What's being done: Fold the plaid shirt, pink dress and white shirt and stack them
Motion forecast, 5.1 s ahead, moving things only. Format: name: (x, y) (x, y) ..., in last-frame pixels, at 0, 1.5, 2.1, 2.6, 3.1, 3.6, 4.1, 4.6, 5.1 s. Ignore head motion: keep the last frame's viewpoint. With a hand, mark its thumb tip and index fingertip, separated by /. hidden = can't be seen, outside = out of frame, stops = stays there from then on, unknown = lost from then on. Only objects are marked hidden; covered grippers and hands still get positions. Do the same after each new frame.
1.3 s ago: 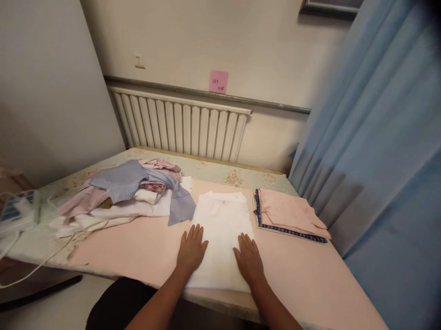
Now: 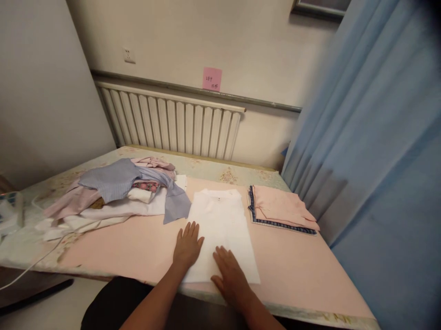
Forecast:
white shirt: (220, 233) (217, 249) (221, 237) (220, 237) (219, 238) (223, 242) (220, 242) stops
left hand: (202, 237)/(199, 225) (188, 269)/(193, 269) (186, 237)/(188, 243) (188, 237)/(187, 245) (187, 239)/(187, 246) (194, 241)/(193, 234) (233, 246)/(231, 234) (230, 245)/(228, 233) (223, 243)/(227, 231)
right hand: (217, 273)/(215, 253) (242, 253)/(237, 255) (262, 234)/(257, 232) (255, 244)/(256, 251) (257, 247)/(254, 250) (259, 253)/(256, 253) (260, 254)/(259, 245) (264, 253)/(261, 246) (229, 235)/(223, 227)

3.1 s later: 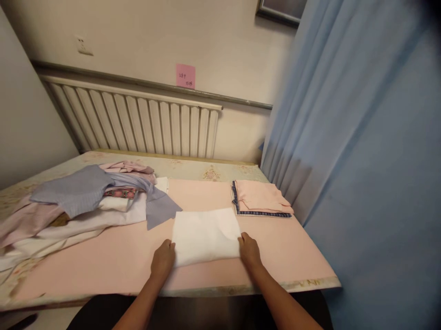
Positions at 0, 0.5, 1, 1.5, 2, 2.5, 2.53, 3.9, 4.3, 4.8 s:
left hand: (173, 243)/(173, 250) (180, 243)/(178, 237) (219, 241)/(218, 230) (217, 241)/(214, 229) (210, 240)/(213, 228) (202, 231)/(203, 220) (202, 231)/(202, 220) (186, 238)/(182, 227) stops
right hand: (242, 238)/(240, 241) (244, 243)/(242, 243) (245, 244)/(243, 235) (248, 242)/(246, 236) (215, 231)/(209, 224) (215, 229)/(214, 220) (215, 229)/(214, 220) (227, 234)/(229, 224) stops

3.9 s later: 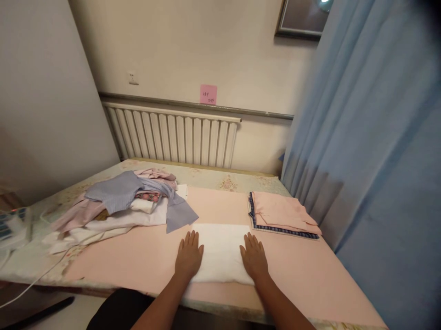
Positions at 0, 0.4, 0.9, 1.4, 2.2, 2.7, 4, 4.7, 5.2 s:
left hand: (201, 245)/(198, 233) (201, 246)/(198, 234) (201, 246)/(198, 234) (201, 246)/(197, 233) (201, 246)/(197, 234) (201, 245)/(198, 233) (216, 255)/(215, 241) (209, 256)/(208, 242) (209, 255)/(208, 241)
right hand: (243, 247)/(245, 236) (244, 248)/(246, 237) (243, 248)/(246, 238) (244, 248)/(246, 238) (244, 248)/(246, 238) (244, 247)/(246, 237) (245, 248)/(246, 238) (215, 258)/(215, 245) (229, 263)/(228, 249)

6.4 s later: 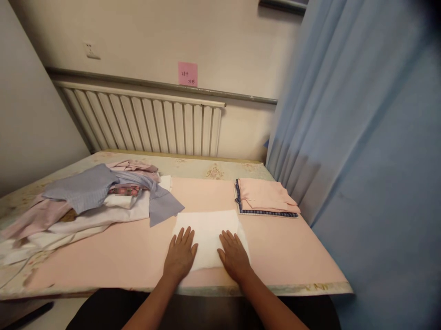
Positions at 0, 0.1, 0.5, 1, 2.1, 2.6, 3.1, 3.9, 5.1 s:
left hand: (195, 244)/(194, 231) (195, 244)/(194, 231) (195, 245)/(194, 231) (195, 245)/(194, 231) (193, 226)/(189, 216) (193, 226)/(189, 216) (189, 231)/(186, 221) (195, 248)/(194, 234) (189, 247)/(187, 234)
right hand: (220, 249)/(219, 236) (224, 247)/(223, 235) (223, 238)/(221, 229) (221, 231)/(220, 222) (213, 226)/(214, 218) (214, 222)/(216, 213) (230, 233)/(231, 222) (212, 253)/(212, 238) (243, 241)/(243, 245)

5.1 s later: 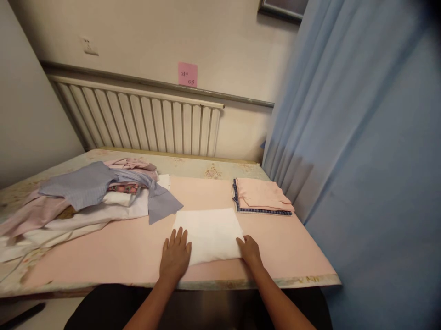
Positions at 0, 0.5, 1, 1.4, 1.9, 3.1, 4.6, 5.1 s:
white shirt: (207, 236) (207, 236) (206, 235) (206, 235) (206, 235) (207, 232) (261, 191) (258, 192)
left hand: (188, 243)/(186, 231) (188, 244)/(186, 231) (188, 244)/(186, 231) (188, 243)/(186, 230) (188, 243)/(186, 230) (185, 223)/(185, 226) (243, 189)/(241, 189) unknown
right hand: (241, 237)/(241, 241) (243, 241)/(244, 238) (218, 236)/(215, 227) (216, 237)/(216, 228) (223, 235)/(223, 226) (238, 227)/(235, 221) (286, 193)/(284, 189) (276, 187)/(276, 181)

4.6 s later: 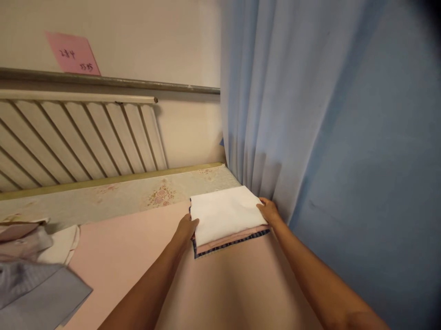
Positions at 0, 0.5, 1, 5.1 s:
right hand: (258, 206)/(255, 200) (244, 204)/(243, 195) (226, 224)/(224, 214) outside

